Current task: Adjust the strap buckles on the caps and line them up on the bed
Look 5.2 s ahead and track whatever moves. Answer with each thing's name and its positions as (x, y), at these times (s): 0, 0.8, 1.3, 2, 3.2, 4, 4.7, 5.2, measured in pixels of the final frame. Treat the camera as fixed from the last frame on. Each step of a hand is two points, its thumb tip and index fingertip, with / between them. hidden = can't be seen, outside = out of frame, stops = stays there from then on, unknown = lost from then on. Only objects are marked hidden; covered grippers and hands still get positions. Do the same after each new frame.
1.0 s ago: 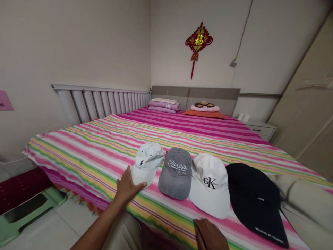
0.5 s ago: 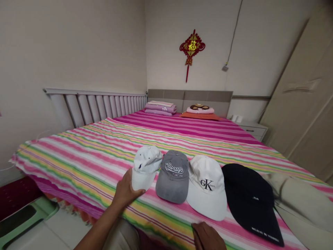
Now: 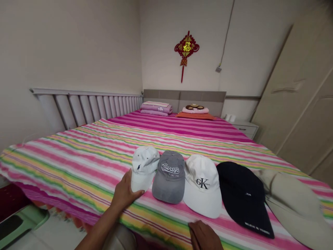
pale blue cap with small logo: (144, 167) (142, 168) (142, 168) (142, 168) (142, 168) (142, 168) (143, 167) (167, 193)
left hand: (141, 189)/(131, 169) (153, 196)/(151, 197) (167, 197)/(165, 199) (169, 199)/(168, 204) (163, 206)/(164, 209) (176, 206)/(175, 190) (134, 183)/(133, 177) (151, 239)/(153, 217)
right hand: (195, 230)/(189, 225) (196, 219)/(194, 228) unknown

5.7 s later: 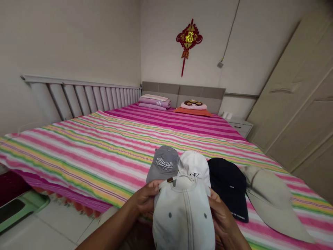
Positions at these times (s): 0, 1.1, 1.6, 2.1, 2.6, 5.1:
pale blue cap with small logo: (183, 217) (194, 229) (194, 244) (190, 245) (169, 233) (121, 162)
gray Always cap: (163, 163) (163, 163) (163, 163) (163, 163) (163, 163) (169, 203)
left hand: (159, 192)/(169, 192) (190, 204)/(191, 201) (185, 205)/(189, 205) (184, 200)/(183, 203) (157, 187)/(155, 196) (161, 175)/(167, 172)
right hand: (203, 197)/(196, 186) (202, 198)/(203, 210) (199, 204)/(200, 213) (205, 201)/(207, 211) (196, 184)/(197, 196) (185, 214)/(179, 204)

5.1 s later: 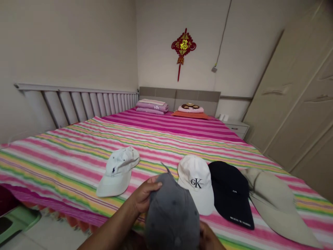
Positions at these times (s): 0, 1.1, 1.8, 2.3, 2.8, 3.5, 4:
gray Always cap: (172, 214) (178, 240) (180, 247) outside outside outside outside
left hand: (162, 184)/(168, 180) (187, 209)/(184, 206) (187, 215)/(187, 215) (189, 210)/(186, 213) (188, 213)/(192, 217) (191, 214)/(189, 216) (192, 212)/(188, 214)
right hand: (189, 225)/(182, 213) (195, 213)/(184, 203) (196, 215)/(192, 221) (196, 217)/(184, 202) (196, 213)/(191, 216) (201, 215)/(196, 217) (208, 200)/(200, 203)

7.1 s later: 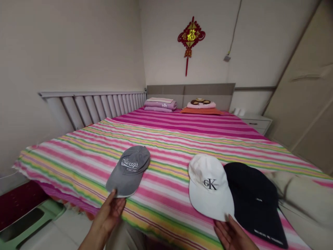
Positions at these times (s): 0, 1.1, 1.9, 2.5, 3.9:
white CK cap: (210, 185) (197, 242) outside outside (169, 200)
left hand: (119, 193)/(119, 194) (180, 211)/(185, 199) (206, 233)/(203, 230) (192, 202)/(190, 209) (137, 197)/(140, 191)

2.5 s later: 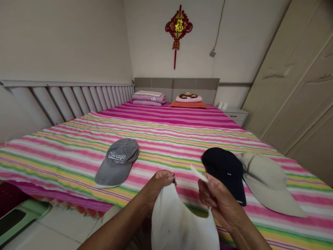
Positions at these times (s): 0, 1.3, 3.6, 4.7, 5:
white CK cap: (182, 224) (156, 182) (117, 160) stops
dark navy cap: (225, 172) (225, 172) (176, 215) (193, 230) (193, 223)
left hand: (173, 177)/(172, 183) (127, 183)/(129, 177) (168, 175)/(170, 172) (182, 186)/(183, 187) (175, 175)/(173, 181)
right hand: (205, 181)/(203, 186) (207, 180)/(200, 175) unknown

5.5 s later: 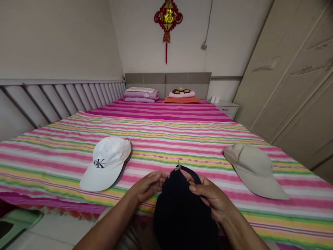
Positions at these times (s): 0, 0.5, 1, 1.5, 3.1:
dark navy cap: (184, 212) (178, 205) (141, 161) (107, 159) (103, 158)
left hand: (162, 176)/(170, 179) (149, 216)/(152, 205) (111, 173)/(111, 160) (87, 175)/(90, 169) (93, 178)/(94, 170)
right hand: (189, 188)/(183, 179) (195, 170)/(193, 163) (212, 183)/(213, 178) (211, 186)/(214, 179) (265, 185)/(268, 181)

